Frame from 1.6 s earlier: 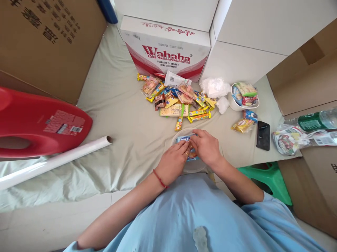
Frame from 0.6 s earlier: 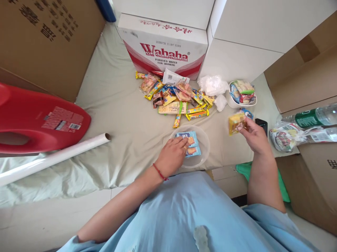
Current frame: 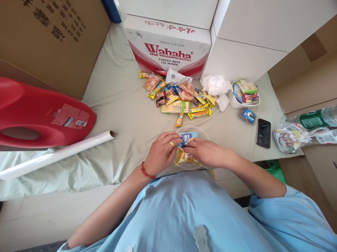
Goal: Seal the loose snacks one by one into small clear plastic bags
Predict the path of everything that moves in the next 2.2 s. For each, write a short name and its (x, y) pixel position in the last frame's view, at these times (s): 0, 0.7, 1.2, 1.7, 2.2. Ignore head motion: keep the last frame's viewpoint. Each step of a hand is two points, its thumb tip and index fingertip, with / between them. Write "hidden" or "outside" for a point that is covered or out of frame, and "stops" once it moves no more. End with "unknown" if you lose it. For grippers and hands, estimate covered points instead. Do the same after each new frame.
yellow cake packet: (186, 157) (193, 154) (190, 153) stops
dark blue cookie packet: (249, 115) (249, 115) (245, 118) (220, 141) (196, 144)
left hand: (175, 145)/(186, 142) (189, 160)/(190, 163) (178, 157)/(184, 155) (181, 157)/(188, 152) (183, 155)/(187, 153)
right hand: (190, 154)/(185, 154) (260, 115)/(261, 112) (245, 121)/(245, 118) (222, 147)/(218, 141) (205, 144)/(203, 143)

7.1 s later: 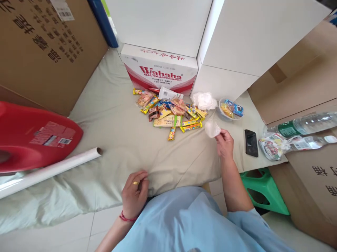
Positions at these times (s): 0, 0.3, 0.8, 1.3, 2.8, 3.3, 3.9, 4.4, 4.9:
clear plastic sheet: (212, 129) (200, 157) (185, 167) (189, 160) (175, 160) (177, 161) (178, 162) (171, 163) (173, 166)
left hand: (147, 178)/(150, 175) (172, 166)/(174, 162) (180, 160)/(182, 165) (178, 165)/(172, 167) (165, 165)/(160, 157) (149, 164)/(141, 159) (170, 154)/(175, 144) (156, 163)/(153, 149) (149, 170)/(150, 157)
right hand: (217, 133)/(217, 130) (213, 161)/(212, 160) (199, 180)/(190, 182) (212, 168)/(208, 168) (191, 167)/(190, 168) (196, 142)/(197, 143) (187, 174)/(180, 168) (188, 166)/(183, 155) (194, 133)/(193, 130)

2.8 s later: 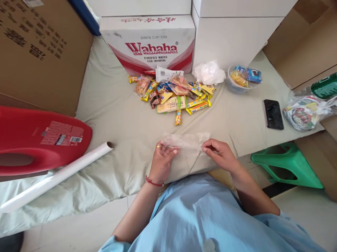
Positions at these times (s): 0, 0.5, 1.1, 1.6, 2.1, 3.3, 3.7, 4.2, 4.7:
green-edged cracker packet: (171, 105) (171, 105) (171, 105) (171, 105) (171, 105) (186, 144) (182, 146) (183, 144) (221, 130)
left hand: (175, 149)/(169, 142) (159, 151)/(150, 147) (180, 138)/(183, 128) (166, 149)/(161, 136) (161, 157)/(159, 144) (169, 156)/(163, 141) stops
right hand: (204, 148)/(203, 150) (206, 122)/(207, 122) (201, 156)/(192, 151) (200, 148)/(193, 138) (203, 111)/(200, 109) (192, 142)/(193, 137) (192, 150)/(179, 141) (188, 149)/(183, 138) (221, 136)/(221, 127)

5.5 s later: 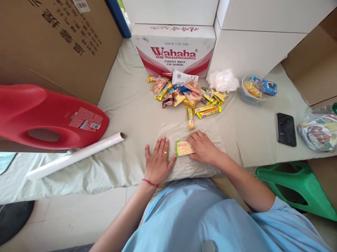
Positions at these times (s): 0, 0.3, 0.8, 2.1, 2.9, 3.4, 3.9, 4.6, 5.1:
clear plastic sheet: (191, 150) (191, 150) (190, 148) (188, 139) (193, 140) (192, 141) (196, 143) (199, 142) (195, 142)
green-edged cracker packet: (187, 148) (189, 146) (190, 143) (190, 143) (193, 142) (193, 141) (193, 142) (192, 139) (191, 142)
left hand: (174, 154)/(170, 139) (174, 154)/(169, 138) (163, 172)/(170, 157) (146, 143)/(148, 141) (189, 143)/(192, 140) (178, 142)/(183, 141) (182, 123)/(167, 112) (185, 145)/(189, 142) (189, 155)/(191, 140)
right hand: (191, 153)/(189, 144) (192, 153)/(189, 141) (215, 174)/(209, 173) (207, 136)/(212, 141) (194, 124)/(193, 123) (192, 148)/(184, 146) (189, 152)/(184, 150) (191, 153)/(184, 151) (211, 147)/(212, 146)

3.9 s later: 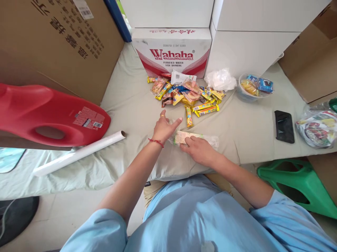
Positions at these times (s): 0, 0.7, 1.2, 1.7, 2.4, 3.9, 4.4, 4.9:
clear round plastic container: (253, 88) (253, 88) (253, 88) (253, 88) (253, 88) (253, 88) (261, 87) (262, 82)
clear plastic sheet: (194, 140) (196, 138) (193, 139) (184, 136) (182, 132) hidden (264, 78) (264, 78)
green-edged cracker packet: (190, 139) (189, 135) (188, 138) (183, 136) (182, 131) hidden (264, 78) (264, 78)
left hand: (180, 122)/(165, 111) (183, 142)/(187, 140) (187, 152)/(189, 138) (187, 152)/(192, 143) (169, 152)/(173, 151) (161, 164)/(165, 159) stops
right hand: (187, 149)/(182, 148) (188, 150)/(182, 148) (208, 144)/(210, 143) (184, 132)/(184, 134) (188, 137)/(183, 132) unknown

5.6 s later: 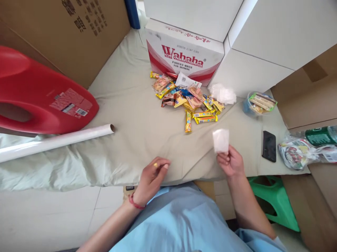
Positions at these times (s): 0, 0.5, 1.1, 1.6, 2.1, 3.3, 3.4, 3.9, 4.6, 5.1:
clear plastic sheet: (221, 141) (192, 156) (194, 162) (191, 173) (189, 163) (190, 154) (193, 154) (199, 154) (195, 157) (191, 158)
left hand: (168, 165)/(171, 166) (196, 160)/(191, 163) (181, 162)/(175, 166) (182, 157)/(187, 161) (184, 159)/(184, 160) (183, 156)/(182, 160) (176, 151)/(174, 154) (201, 161)/(197, 163) (165, 152)/(164, 153) (175, 157)/(175, 157)
right hand: (226, 145)/(227, 149) (205, 162)/(205, 157) (212, 154)/(210, 157) (205, 155)/(205, 160) (196, 161)/(195, 155) (208, 157)/(205, 155) (214, 155)/(212, 153) (214, 156)/(211, 153) (225, 149)/(225, 147) (179, 159)/(177, 158)

